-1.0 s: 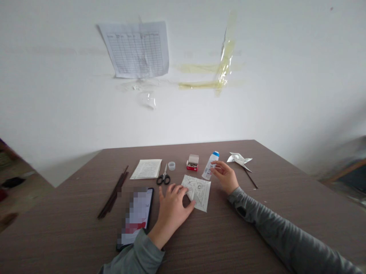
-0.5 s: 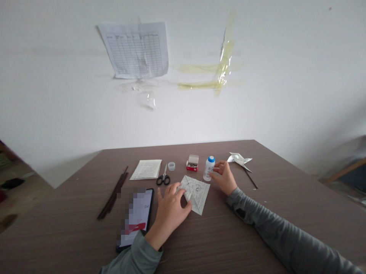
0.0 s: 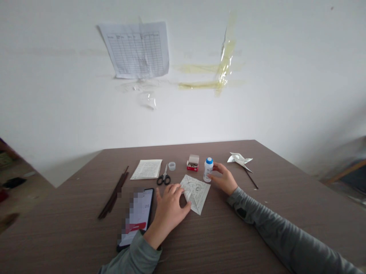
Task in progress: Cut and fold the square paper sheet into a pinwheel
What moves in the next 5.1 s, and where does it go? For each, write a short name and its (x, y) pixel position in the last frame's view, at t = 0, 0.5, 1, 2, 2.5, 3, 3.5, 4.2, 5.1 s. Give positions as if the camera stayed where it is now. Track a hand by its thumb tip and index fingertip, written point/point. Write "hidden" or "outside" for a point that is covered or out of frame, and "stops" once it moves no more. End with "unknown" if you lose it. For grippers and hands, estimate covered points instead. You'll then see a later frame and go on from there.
glue bottle with blue top: (208, 170) (207, 170) (192, 157) (180, 160) stops
left hand: (184, 202)/(186, 194) (183, 201)/(183, 191) (180, 203)/(177, 190) (177, 204)/(175, 190) (178, 205)/(178, 192) (181, 201)/(182, 187) (184, 204)/(186, 189) stops
right hand: (207, 175)/(209, 166) (204, 173)/(206, 168) (187, 161)/(191, 157) (178, 164)/(178, 157) (190, 168)/(189, 162) (197, 201)/(194, 199) (196, 205)/(193, 197) (203, 196)/(194, 199) (198, 195)/(195, 196)

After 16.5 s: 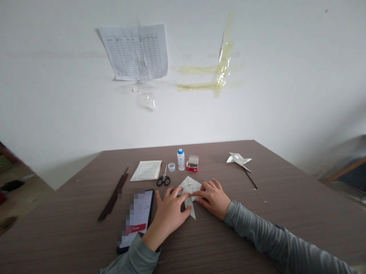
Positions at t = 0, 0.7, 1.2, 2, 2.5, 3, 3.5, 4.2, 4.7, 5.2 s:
glue bottle with blue top: (181, 160) (181, 160) (181, 160) (181, 160) (181, 160) (181, 160) (181, 160) (179, 160) (186, 157) (203, 171)
left hand: (185, 207)/(191, 196) (185, 207)/(190, 196) (186, 208)/(190, 193) (185, 208)/(189, 193) (184, 208)/(188, 189) (180, 207)/(183, 189) (180, 206)/(179, 191) (177, 208)/(177, 192) stops
right hand: (195, 199)/(189, 196) (195, 198)/(190, 196) (196, 196)/(191, 197) (196, 197)/(191, 197) (197, 195)/(195, 201) (198, 189)/(196, 191) (191, 168)/(183, 163) (185, 167)/(173, 162) (193, 164)/(181, 158) (206, 176)/(197, 166)

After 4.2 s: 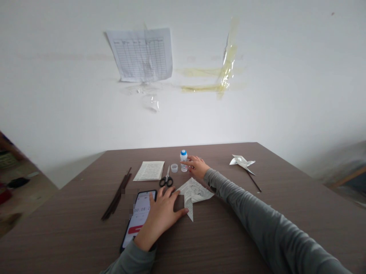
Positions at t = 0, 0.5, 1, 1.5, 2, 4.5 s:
glue bottle with blue top: (184, 161) (191, 158) (209, 172) (209, 176) (203, 179) (211, 168)
left hand: (182, 209)/(181, 192) (181, 208)/(182, 193) (181, 209)/(183, 194) (183, 205)/(185, 190) (190, 208)/(191, 191) (189, 208)/(190, 193)
right hand: (189, 168)/(178, 163) (198, 165)/(185, 158) (210, 177)/(202, 167) (203, 179)/(201, 168) (197, 184)/(201, 185) (210, 167)/(206, 167)

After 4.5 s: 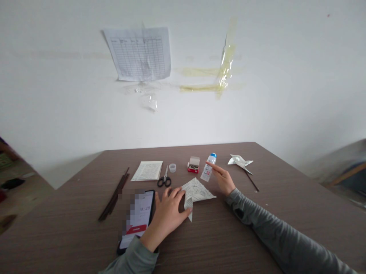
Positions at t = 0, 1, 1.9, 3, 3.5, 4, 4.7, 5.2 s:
glue bottle with blue top: (209, 167) (206, 171) (187, 162) (179, 162) stops
printed square paper with diagonal cuts: (195, 192) (194, 192) (185, 191) (184, 191) (190, 193) stops
left hand: (186, 208)/(187, 193) (185, 209)/(187, 193) (172, 203)/(177, 192) (172, 203)/(177, 192) (178, 205)/(183, 193) (178, 204)/(184, 192) (179, 196)/(186, 190) (183, 198)/(185, 193)
right hand: (208, 166)/(204, 166) (203, 174)/(207, 169) (183, 167)/(186, 163) unknown

